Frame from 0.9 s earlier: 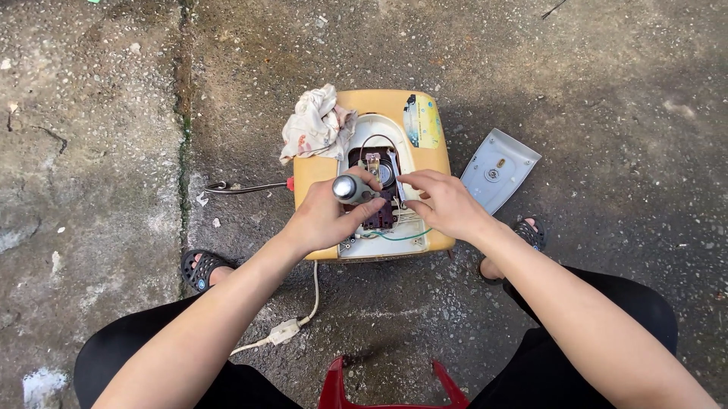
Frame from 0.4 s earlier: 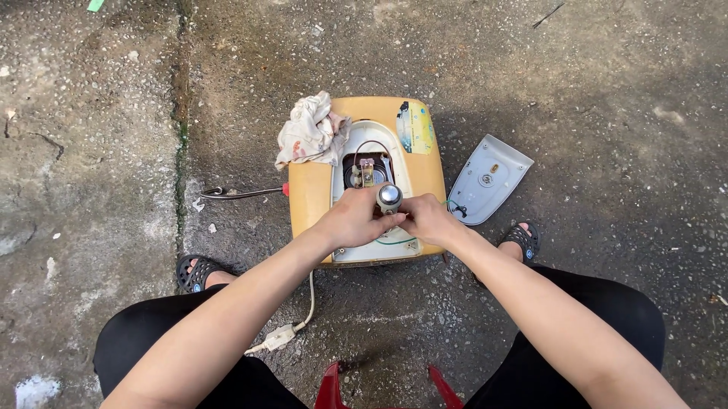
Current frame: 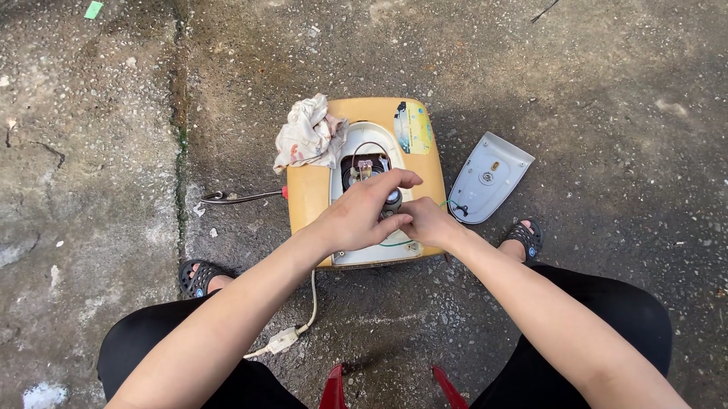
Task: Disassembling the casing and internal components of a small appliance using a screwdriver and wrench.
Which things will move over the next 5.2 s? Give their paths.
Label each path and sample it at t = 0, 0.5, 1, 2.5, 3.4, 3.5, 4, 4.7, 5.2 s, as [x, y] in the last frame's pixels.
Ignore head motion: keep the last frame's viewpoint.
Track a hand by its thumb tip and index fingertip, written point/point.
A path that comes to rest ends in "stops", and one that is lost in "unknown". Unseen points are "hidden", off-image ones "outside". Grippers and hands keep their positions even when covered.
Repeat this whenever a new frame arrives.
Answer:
screwdriver with metal-capped handle: [390, 200] [396, 213] [400, 209] hidden hidden [412, 206] [405, 205] stops
left hand: [406, 216]/[416, 187] [398, 221]/[411, 219] [408, 217]/[404, 206] [397, 214]/[407, 199] [412, 214]/[415, 220] [412, 214]/[413, 211] [413, 218]/[415, 199] [410, 210]/[405, 192] [407, 213]/[404, 196]
right hand: [399, 220]/[410, 226] [393, 222]/[405, 226] [400, 223]/[405, 220] [377, 205]/[387, 196] [403, 184]/[412, 176] [405, 177]/[414, 169] [383, 214]/[390, 207] [382, 222]/[387, 202] [390, 216]/[391, 205]

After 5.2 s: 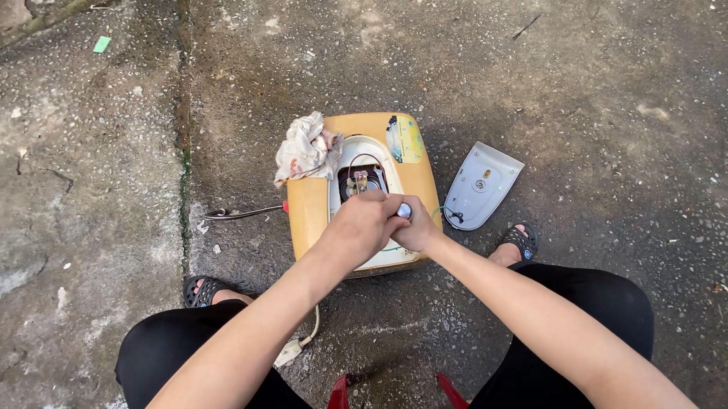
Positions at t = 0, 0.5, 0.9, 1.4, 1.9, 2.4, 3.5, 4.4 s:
screwdriver with metal-capped handle: [399, 211] [403, 214] [394, 213] [393, 209] [396, 203] [392, 203] [389, 193] [390, 179]
left hand: [402, 219]/[398, 204] [405, 223]/[402, 204] [407, 224]/[403, 205] [401, 218]/[398, 200] [398, 213]/[400, 196] [399, 213]/[401, 197] [400, 203]/[404, 185] [395, 188]/[395, 159]
right hand: [387, 226]/[388, 215] [397, 226]/[395, 212] [390, 233]/[395, 198] [394, 227]/[394, 203] [391, 222]/[391, 170] [390, 220]/[390, 164] [394, 208]/[394, 157] [389, 193]/[388, 173]

